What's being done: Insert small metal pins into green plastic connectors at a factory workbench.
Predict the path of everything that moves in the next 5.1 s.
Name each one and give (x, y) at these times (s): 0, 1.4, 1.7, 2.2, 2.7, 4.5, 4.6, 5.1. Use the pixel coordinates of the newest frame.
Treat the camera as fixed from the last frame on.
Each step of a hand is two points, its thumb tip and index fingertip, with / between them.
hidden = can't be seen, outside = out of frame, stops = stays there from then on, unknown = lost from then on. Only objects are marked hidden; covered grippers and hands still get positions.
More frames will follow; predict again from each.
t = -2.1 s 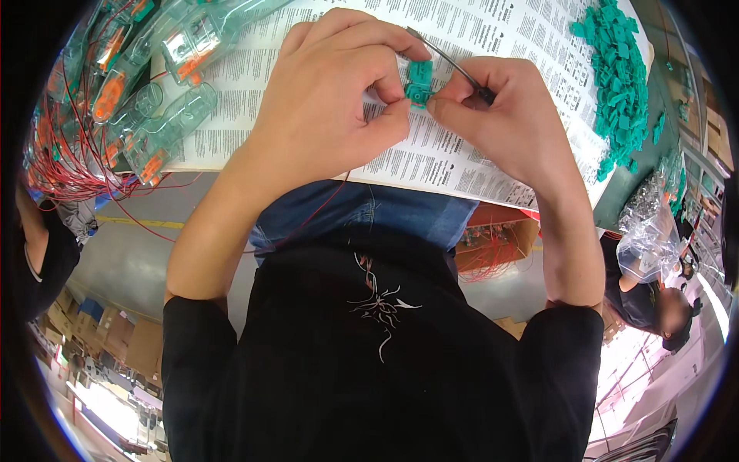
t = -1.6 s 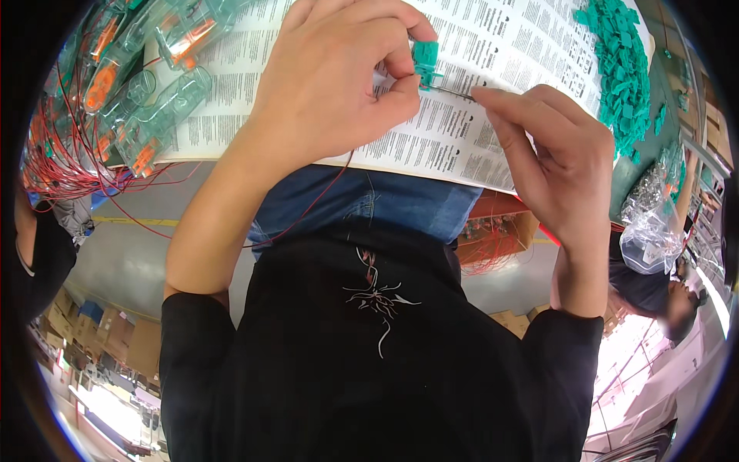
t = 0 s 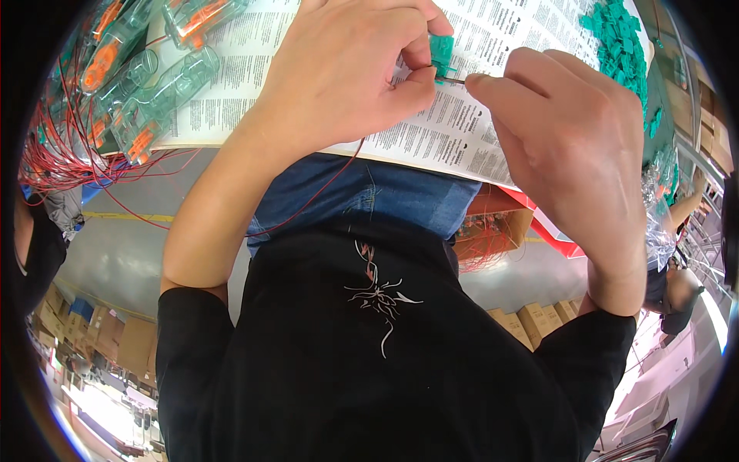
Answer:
small black-handled screwdriver: (455, 81) outside outside (622, 18) (551, 45) (484, 55) (484, 55) (484, 49)
small metal pin: hidden hidden hidden (563, 23) (491, 53) (449, 68) (448, 67) (442, 60)
right hand: (510, 103)/(488, 88) outside outside (575, 27)/(568, 16) (496, 61)/(495, 38) (462, 74)/(458, 61) (463, 75)/(458, 62) (458, 68)/(453, 51)

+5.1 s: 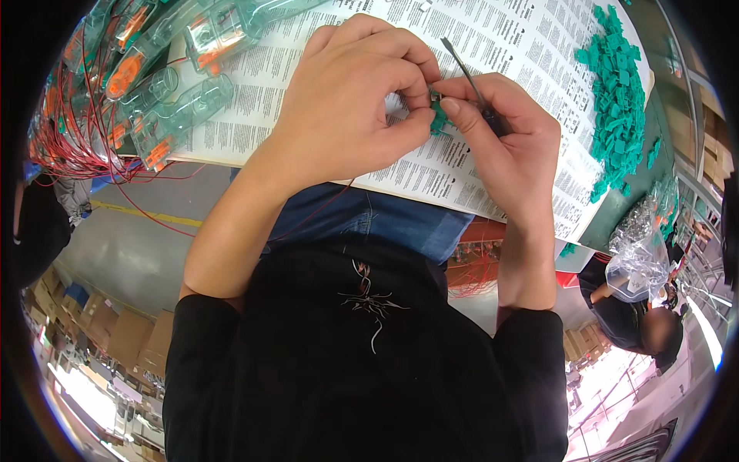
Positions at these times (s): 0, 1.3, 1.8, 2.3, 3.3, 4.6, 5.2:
green plastic connector with red wire: (438, 117) (438, 104) (438, 98) (436, 100) (438, 98) (428, 94) (420, 72)
small black-handled screwdriver: (475, 88) (479, 83) (494, 81) (487, 81) (475, 82) (472, 81) (456, 86)
small metal pin: (435, 98) (442, 103) (450, 93) (445, 102) (441, 97) stops
left hand: (413, 115)/(405, 107) (416, 106)/(414, 101) (419, 104)/(416, 96) (419, 105)/(415, 97) (424, 105)/(418, 93) (412, 96)/(429, 81) (411, 98)/(424, 83)

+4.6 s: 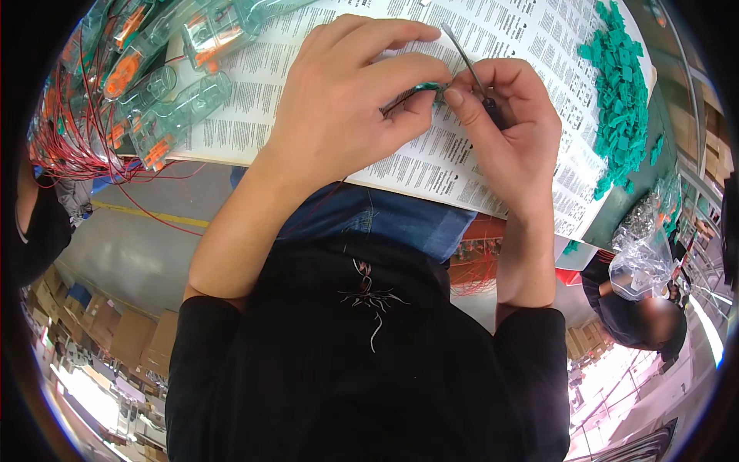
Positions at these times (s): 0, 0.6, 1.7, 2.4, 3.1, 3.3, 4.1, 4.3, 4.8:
green plastic connector with red wire: (430, 89) (421, 67) (413, 81) (415, 89) (421, 88) stops
small black-handled screwdriver: (475, 76) (458, 81) (442, 92) (448, 87) (452, 99) (447, 88) (445, 96) (455, 94) (444, 99)
left hand: (413, 92)/(430, 76) (413, 94)/(425, 78) (400, 103)/(418, 48) (397, 103)/(413, 58) (403, 102)/(418, 59) (403, 102)/(420, 64) (407, 104)/(419, 71) stops
right hand: (449, 96)/(460, 77) (450, 95)/(454, 82) (436, 98)/(439, 88) (444, 100)/(448, 93) (449, 103)/(449, 94) (450, 102)/(451, 94) (448, 102)/(444, 90) (451, 102)/(452, 93) (447, 103)/(449, 97)

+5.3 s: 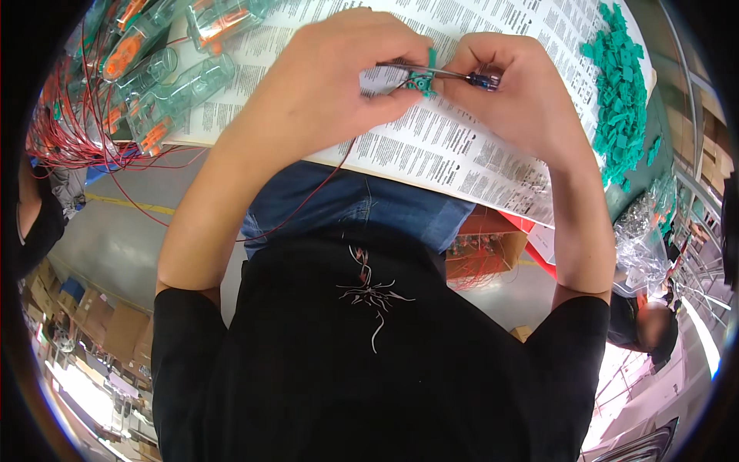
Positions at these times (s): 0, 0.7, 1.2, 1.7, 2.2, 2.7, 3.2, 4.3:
small black-handled screwdriver: (443, 73) (467, 75) (474, 97) (435, 81) (467, 83) (469, 83) (458, 86) (461, 89)
left hand: (408, 98)/(412, 70) (403, 84)/(397, 85) (432, 69)/(421, 66) (410, 87)/(404, 83) (427, 71)/(416, 68) (427, 68)/(417, 65) (429, 75)/(421, 68) (428, 74)/(418, 71)
right hand: (445, 89)/(456, 88) (471, 89)/(470, 81) (496, 113)/(489, 92) (493, 104)/(479, 95) (502, 88)/(500, 84) (506, 88)/(501, 82) (498, 94)/(496, 91) (491, 108)/(495, 108)

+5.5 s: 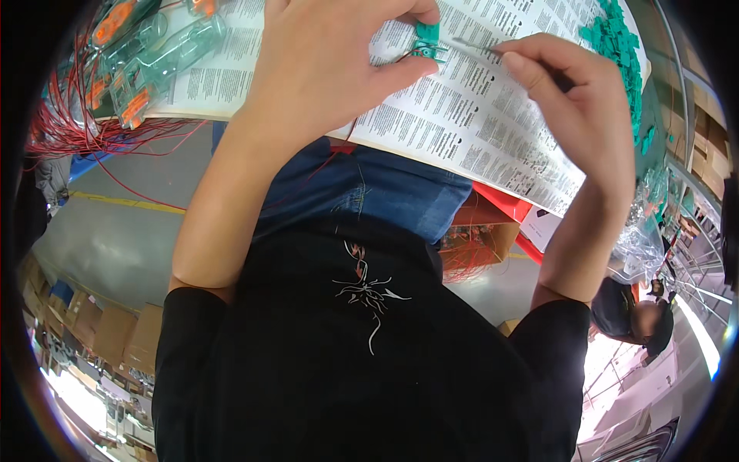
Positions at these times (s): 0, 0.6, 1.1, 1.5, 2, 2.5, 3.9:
green plastic connector with red wire: (426, 40) (425, 43) (426, 43) (433, 45) (466, 66) (449, 60) (419, 56)
small black-handled screwdriver: (497, 51) (463, 49) (439, 46) (495, 66) (533, 68) (515, 71) (462, 66)
left hand: (419, 64)/(426, 20) (428, 70)/(434, 35) (396, 61)/(409, 41) (408, 63)/(421, 33) (438, 68)/(461, 38) (426, 84)/(435, 40) (408, 83)/(397, 63)
right hand: (508, 64)/(503, 54) (492, 57)/(484, 44) (491, 52)/(485, 42) (464, 80)/(467, 49) (471, 77)/(484, 54) (474, 86)/(483, 67) (481, 65)/(498, 66)

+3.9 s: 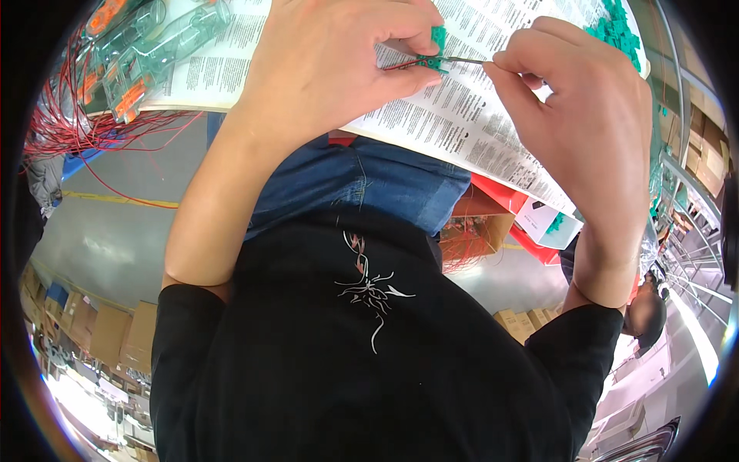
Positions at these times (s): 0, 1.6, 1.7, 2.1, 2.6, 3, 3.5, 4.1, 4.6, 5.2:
small black-handled screwdriver: (477, 61) (446, 53) (455, 53) (477, 68) (475, 68) (474, 65) (461, 55) (459, 52) (471, 68) (473, 67)
left hand: (420, 76)/(410, 55) (416, 66)/(402, 53) (422, 63)/(404, 51) (427, 68)/(401, 58) (431, 58)/(403, 52) (431, 56)/(402, 50) (430, 59)/(407, 49) (430, 72)/(409, 57) stops
right hand: (496, 62)/(513, 64) (498, 70)/(521, 85) (504, 65)/(527, 79) (491, 77)/(503, 77) (492, 75)/(504, 77) (493, 70)/(507, 75) (487, 48)/(510, 56) (480, 40)/(501, 40) (482, 79)/(488, 75) (485, 77)/(496, 79)

